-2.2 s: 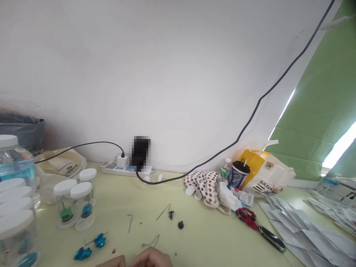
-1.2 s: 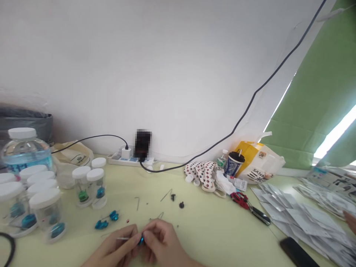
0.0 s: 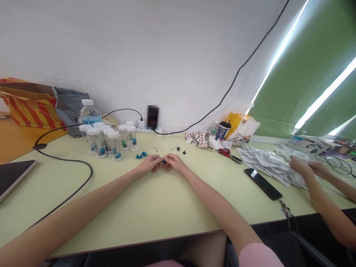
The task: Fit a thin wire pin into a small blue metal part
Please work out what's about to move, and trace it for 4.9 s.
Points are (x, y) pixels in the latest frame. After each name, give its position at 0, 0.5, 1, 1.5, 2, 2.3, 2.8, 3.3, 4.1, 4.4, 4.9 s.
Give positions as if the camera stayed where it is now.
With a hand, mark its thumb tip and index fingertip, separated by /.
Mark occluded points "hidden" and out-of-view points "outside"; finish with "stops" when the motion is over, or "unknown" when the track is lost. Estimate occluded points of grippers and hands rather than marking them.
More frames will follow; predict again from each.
small blue metal part with thin wire pin: (164, 162) (163, 162) (163, 163) (164, 164) (165, 165) (166, 166) (167, 168) stops
left hand: (165, 158)/(160, 165) (165, 158)/(161, 166) (165, 159)/(161, 166) (167, 162)/(162, 170) (170, 170)/(169, 171) (170, 169)/(166, 173) (169, 167)/(164, 172) (170, 167)/(166, 173) (171, 167)/(170, 176) stops
right hand: (163, 158)/(163, 161) (161, 160)/(163, 161) (161, 161)/(163, 162) (162, 167)/(162, 163) (164, 174)/(165, 168) (162, 173)/(164, 168) (163, 169)/(165, 167) (167, 170)/(166, 165) (170, 164)/(170, 165) (169, 169)/(170, 165) (170, 168)/(170, 165)

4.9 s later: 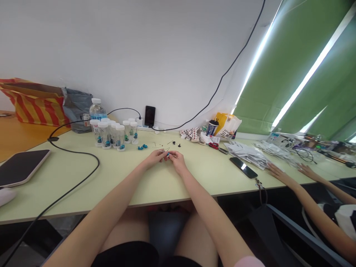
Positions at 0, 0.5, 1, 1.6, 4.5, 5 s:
left hand: (169, 152)/(168, 160) (169, 152)/(167, 160) (169, 149)/(167, 157) (167, 145)/(165, 151) unknown
right hand: (168, 154)/(168, 153) (169, 153)/(168, 153) (169, 148)/(167, 152) (168, 142)/(167, 149) (144, 118)/(153, 117) (151, 115)/(152, 119)

